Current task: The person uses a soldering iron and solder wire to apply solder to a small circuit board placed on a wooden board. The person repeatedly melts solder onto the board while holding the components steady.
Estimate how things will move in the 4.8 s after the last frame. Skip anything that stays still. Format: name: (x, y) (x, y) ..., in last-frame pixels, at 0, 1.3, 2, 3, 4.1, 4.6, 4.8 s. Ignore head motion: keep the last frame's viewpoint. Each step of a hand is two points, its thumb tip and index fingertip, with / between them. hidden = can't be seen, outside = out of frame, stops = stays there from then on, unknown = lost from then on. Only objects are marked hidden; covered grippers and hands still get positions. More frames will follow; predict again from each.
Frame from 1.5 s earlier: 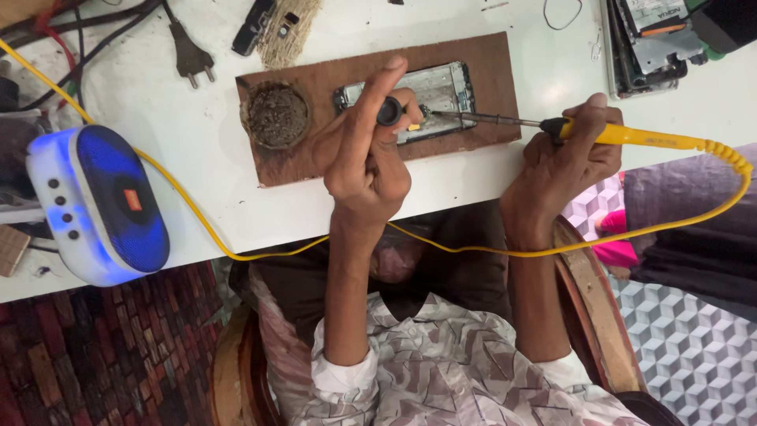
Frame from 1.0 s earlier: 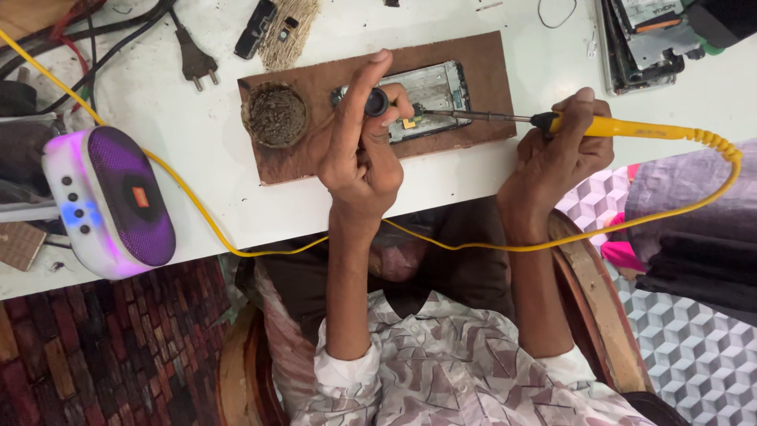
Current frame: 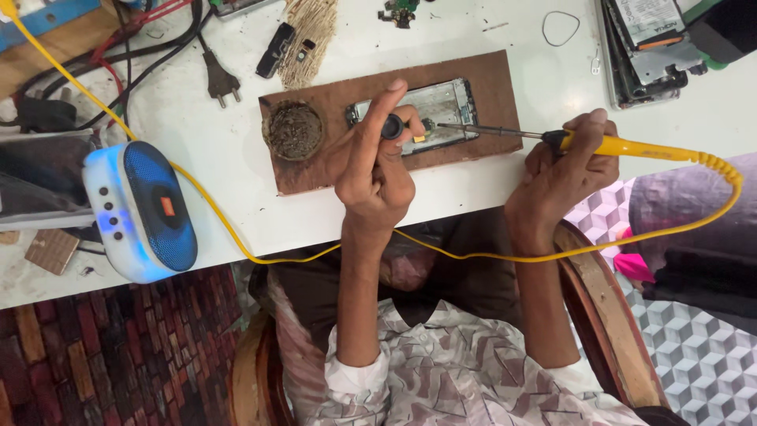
right hand: (605, 114)/(573, 139) (596, 106)/(561, 135) (597, 112)/(563, 134) (595, 113)/(564, 135) (583, 119)/(564, 139) (599, 120)/(571, 141) (599, 117)/(570, 138)

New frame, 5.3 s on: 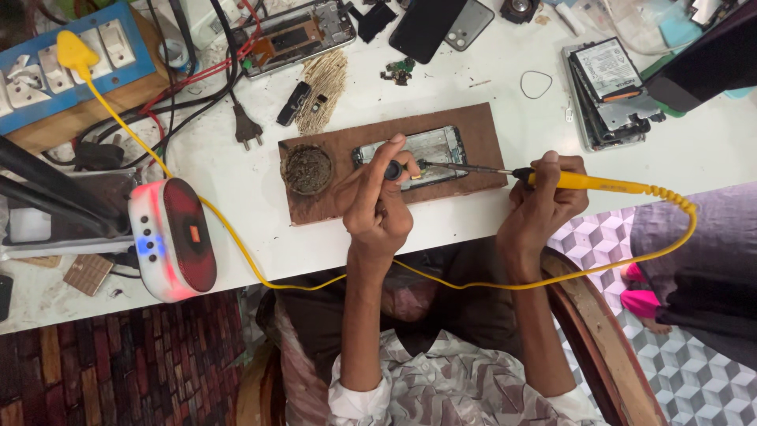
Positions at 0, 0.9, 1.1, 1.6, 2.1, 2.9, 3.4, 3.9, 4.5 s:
yellow soldering iron: (562, 179) (548, 128) (546, 146) (549, 176) (573, 171) (569, 158) (564, 155) (575, 169) (572, 174)
small black-capped screwdriver: (393, 170) (391, 172) (390, 171) (387, 167) (381, 157) (389, 171) stops
right hand: (556, 154)/(541, 174) (512, 109)/(514, 125) (521, 126)/(520, 148) (532, 155)/(528, 167) (567, 152)/(547, 157) (572, 153)/(560, 139) (560, 148)/(557, 136) (580, 153)/(562, 154) (579, 156)/(568, 161)

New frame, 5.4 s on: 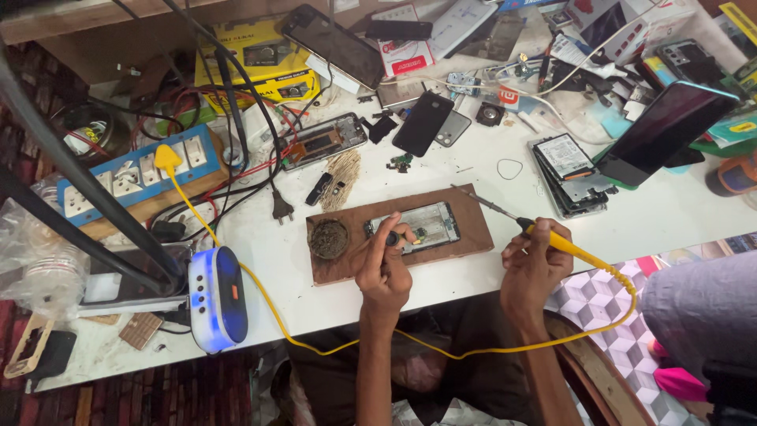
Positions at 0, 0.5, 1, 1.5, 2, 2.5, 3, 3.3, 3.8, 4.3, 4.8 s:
yellow soldering iron: (550, 238) (545, 238) (549, 235) (549, 236) (537, 246) (535, 248) (539, 253) (532, 252) (538, 253) (544, 267) (548, 256)
small black-capped screwdriver: (392, 239) (395, 242) (396, 245) (395, 243) (390, 249) stops
left hand: (393, 234)/(396, 210) (397, 237)/(398, 213) (392, 246)/(398, 218) (395, 240)/(399, 214) (393, 243)/(394, 220) stops
right hand: (547, 225)/(539, 222) (538, 228)/(533, 225) (549, 232)/(543, 221) (546, 228)/(538, 219) (541, 234)/(527, 232) (528, 241)/(534, 237) (537, 238)/(536, 243) (526, 241)/(523, 237) (535, 253)/(531, 245) (542, 243)/(539, 267) (542, 227)/(539, 258)

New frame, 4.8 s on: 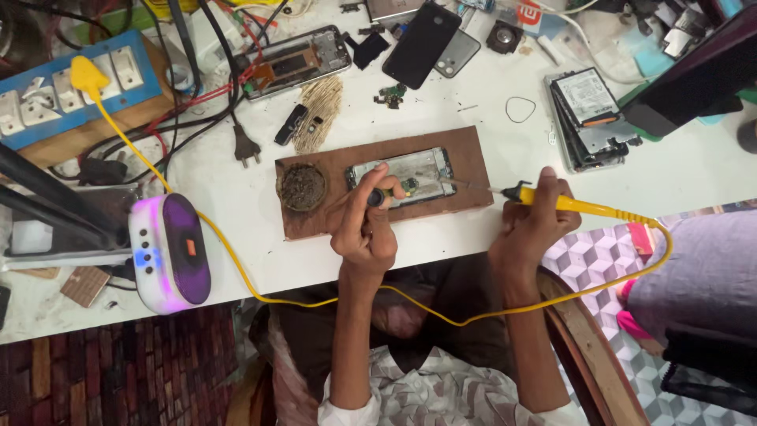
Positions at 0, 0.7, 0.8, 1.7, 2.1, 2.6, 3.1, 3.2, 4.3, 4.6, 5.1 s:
yellow soldering iron: (554, 201) (544, 198) (544, 199) (535, 214) (547, 217) (547, 204) (575, 220) (566, 224) (559, 228) (544, 227) (532, 226)
right hand: (553, 167)/(542, 202) (547, 171)/(537, 192) (546, 171)/(534, 197) (529, 191)/(523, 223) (544, 190)/(530, 214) (530, 195)/(539, 188) (580, 201)/(558, 194) (556, 205)/(565, 203) (534, 217)/(544, 203) (520, 215)/(527, 208) (509, 221)/(516, 214)

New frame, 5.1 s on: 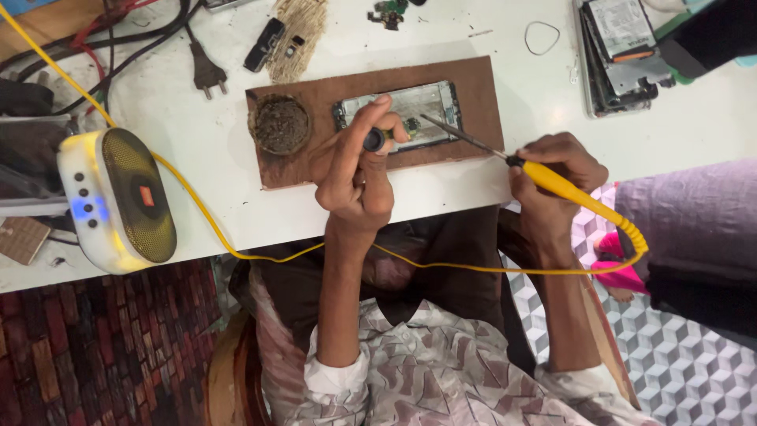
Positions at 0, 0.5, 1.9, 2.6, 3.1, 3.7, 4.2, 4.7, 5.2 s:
yellow soldering iron: (544, 176) (537, 179) (533, 194) (530, 193) (544, 166) (528, 115) (550, 128) (574, 96) (420, 64)
small black-capped screwdriver: (374, 140) (366, 141) (362, 142) (363, 141) (365, 144) (368, 143) (368, 141) (364, 154) (386, 160)
left hand: (382, 131)/(381, 94) (375, 135)/(376, 97) (366, 137)/(363, 95) (368, 140)/(369, 99) (372, 139)/(371, 101) (369, 139)/(371, 104) (364, 137)/(367, 102) (357, 151)/(364, 111) (372, 154)/(383, 117)
right hand: (518, 169)/(528, 162) (508, 173)/(522, 154) (507, 187)/(528, 178) (503, 187)/(524, 185) (517, 169)/(530, 147) (477, 115)/(498, 111) (553, 82)/(549, 122) (578, 108)/(585, 88) (394, 86)/(402, 54)

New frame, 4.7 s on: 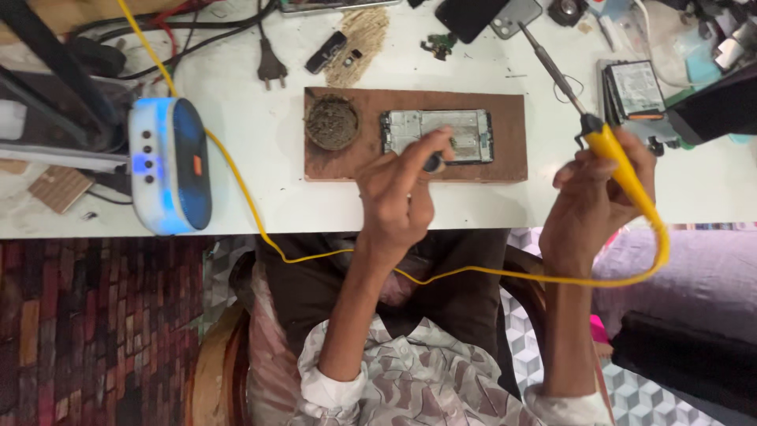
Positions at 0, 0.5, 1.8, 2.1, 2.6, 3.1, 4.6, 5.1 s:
yellow soldering iron: (604, 144) (490, 96) (468, 85) (457, 94) (638, 143) (580, 213) (572, 222) (579, 211)
small black-capped screwdriver: (432, 162) (444, 172) (446, 170) (446, 171) (438, 166) (432, 163) (418, 161) (422, 160)
left hand: (420, 160)/(445, 124) (429, 166)/(452, 134) (426, 170)/(449, 139) (429, 167)/(451, 139) (427, 166)/(450, 133) (432, 155)/(444, 127) (413, 157)/(435, 120) (416, 163)/(434, 124)
right hand: (609, 154)/(613, 139) (464, 110)/(475, 85) (451, 98)/(446, 77) (433, 112)/(430, 80) (674, 154)/(638, 147) (569, 209)/(587, 199) (556, 209)/(575, 198) (562, 194)/(574, 186)

